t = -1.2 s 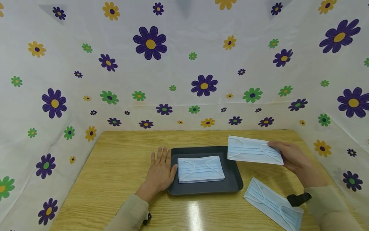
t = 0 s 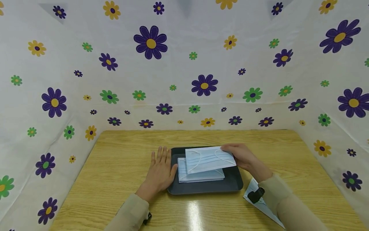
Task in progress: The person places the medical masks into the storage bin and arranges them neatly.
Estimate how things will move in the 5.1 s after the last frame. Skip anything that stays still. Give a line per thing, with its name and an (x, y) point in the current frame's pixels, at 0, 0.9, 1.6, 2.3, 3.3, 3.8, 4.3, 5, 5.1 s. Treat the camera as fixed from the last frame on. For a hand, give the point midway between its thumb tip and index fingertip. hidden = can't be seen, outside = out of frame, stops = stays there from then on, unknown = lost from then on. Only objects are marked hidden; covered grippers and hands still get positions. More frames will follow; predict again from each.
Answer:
light blue medical mask: (210, 159) (201, 166) stops
right hand: (220, 147) (211, 153) (212, 154) (213, 154) (219, 153) (220, 154) (226, 152) (257, 157) (261, 161)

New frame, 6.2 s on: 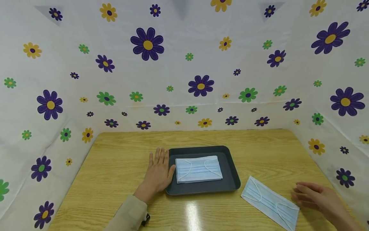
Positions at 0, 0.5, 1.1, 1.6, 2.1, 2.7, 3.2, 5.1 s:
light blue medical mask: (270, 203) (270, 203) (266, 199) (263, 199) (263, 199) (263, 196) (263, 196) (268, 171)
right hand: (291, 183) (297, 193) (292, 193) (287, 191) (282, 188) (280, 187) (274, 185) (270, 162)

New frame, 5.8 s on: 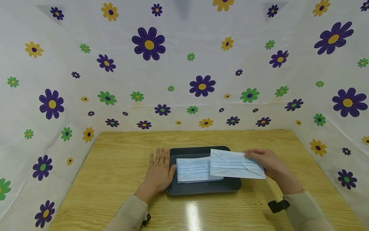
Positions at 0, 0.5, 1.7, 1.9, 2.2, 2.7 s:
light blue medical mask: (236, 164) (221, 162) (201, 167) (200, 168) (200, 168) hidden
right hand: (242, 152) (227, 151) (207, 154) stops

